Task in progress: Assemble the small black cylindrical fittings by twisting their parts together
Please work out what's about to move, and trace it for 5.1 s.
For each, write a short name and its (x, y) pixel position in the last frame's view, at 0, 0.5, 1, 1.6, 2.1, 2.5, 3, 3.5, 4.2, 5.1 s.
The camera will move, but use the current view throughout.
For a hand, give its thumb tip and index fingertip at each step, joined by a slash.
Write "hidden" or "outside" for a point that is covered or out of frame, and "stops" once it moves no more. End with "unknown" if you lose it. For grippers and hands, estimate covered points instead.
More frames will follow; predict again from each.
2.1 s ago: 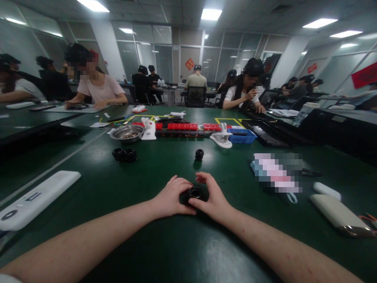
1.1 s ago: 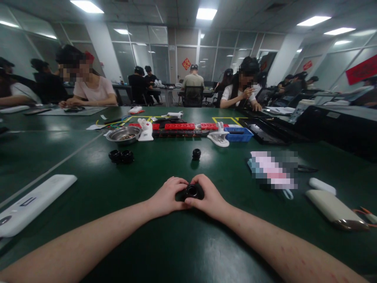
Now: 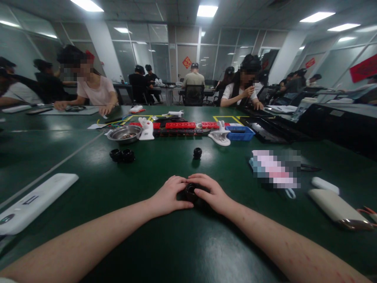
right hand: (193, 191)/(189, 182) (195, 191)/(189, 178) (194, 190)/(191, 176) (193, 193)/(191, 183) (194, 195)/(190, 183) (192, 197)/(193, 183) (192, 196)/(193, 182) (192, 196)/(192, 187) (195, 195)/(191, 189) (196, 196)/(192, 193)

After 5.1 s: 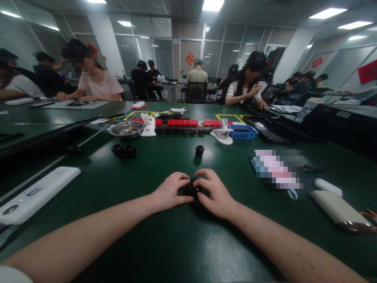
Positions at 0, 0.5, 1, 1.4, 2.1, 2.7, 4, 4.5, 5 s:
right hand: (198, 193)/(194, 191) (195, 195)/(192, 191) (194, 194)/(192, 191) (193, 195)/(191, 190) (187, 195)/(192, 188) (189, 192)/(191, 190) stops

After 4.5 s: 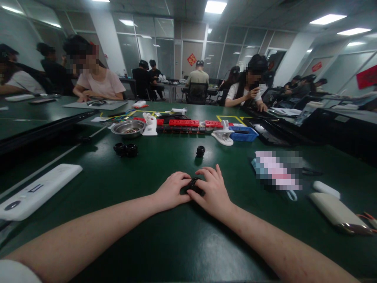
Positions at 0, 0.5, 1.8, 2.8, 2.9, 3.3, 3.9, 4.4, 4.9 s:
right hand: (190, 192)/(193, 189) (193, 191)/(194, 188) (192, 191)/(196, 187) (192, 192)/(197, 188) (193, 191)/(196, 189) (193, 192)/(197, 189) (194, 196)/(197, 191) (193, 195)/(198, 185) (201, 193)/(195, 168)

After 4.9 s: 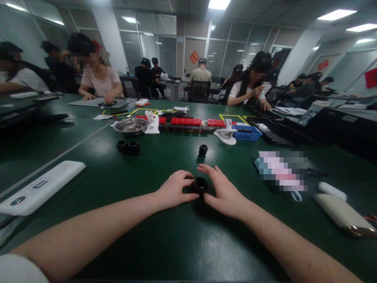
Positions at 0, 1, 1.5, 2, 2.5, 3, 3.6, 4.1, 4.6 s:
right hand: (204, 192)/(198, 167) (197, 191)/(199, 173) (198, 191)/(197, 172) (194, 191)/(196, 173) (197, 191)/(196, 172) stops

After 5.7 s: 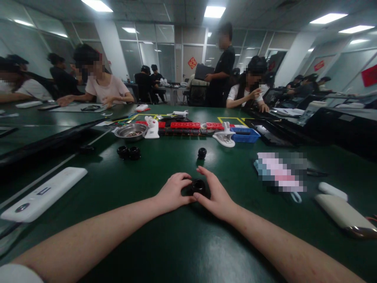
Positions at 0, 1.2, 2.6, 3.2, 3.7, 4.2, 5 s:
black cylindrical fitting: (199, 188) (120, 162) stops
black cylindrical fitting: (201, 153) (201, 153) (198, 194) stops
left hand: (195, 198)/(194, 187) (125, 168)/(110, 167) (201, 209)/(196, 195) (199, 203)/(196, 191) (202, 204)/(197, 191) (198, 208)/(197, 190) (199, 205)/(195, 190)
right hand: (197, 194)/(198, 168) (204, 184)/(204, 166) (204, 183)/(206, 167) (197, 197)/(197, 177) (220, 264)/(211, 262) (218, 194)/(218, 190) (204, 199)/(194, 181)

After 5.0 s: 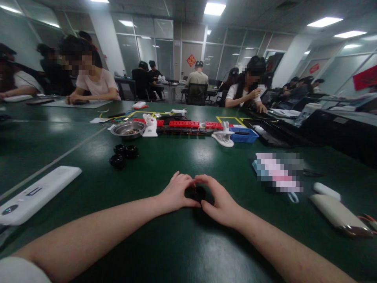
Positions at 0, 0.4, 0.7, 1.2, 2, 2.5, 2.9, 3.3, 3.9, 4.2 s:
right hand: (204, 200)/(195, 181) (204, 200)/(194, 178) (198, 197)/(198, 177) (199, 197)/(197, 176) (195, 199)/(197, 171) (198, 195)/(198, 172) (197, 195)/(201, 171) (202, 199)/(197, 173) (199, 199)/(197, 175) (200, 194)/(198, 175)

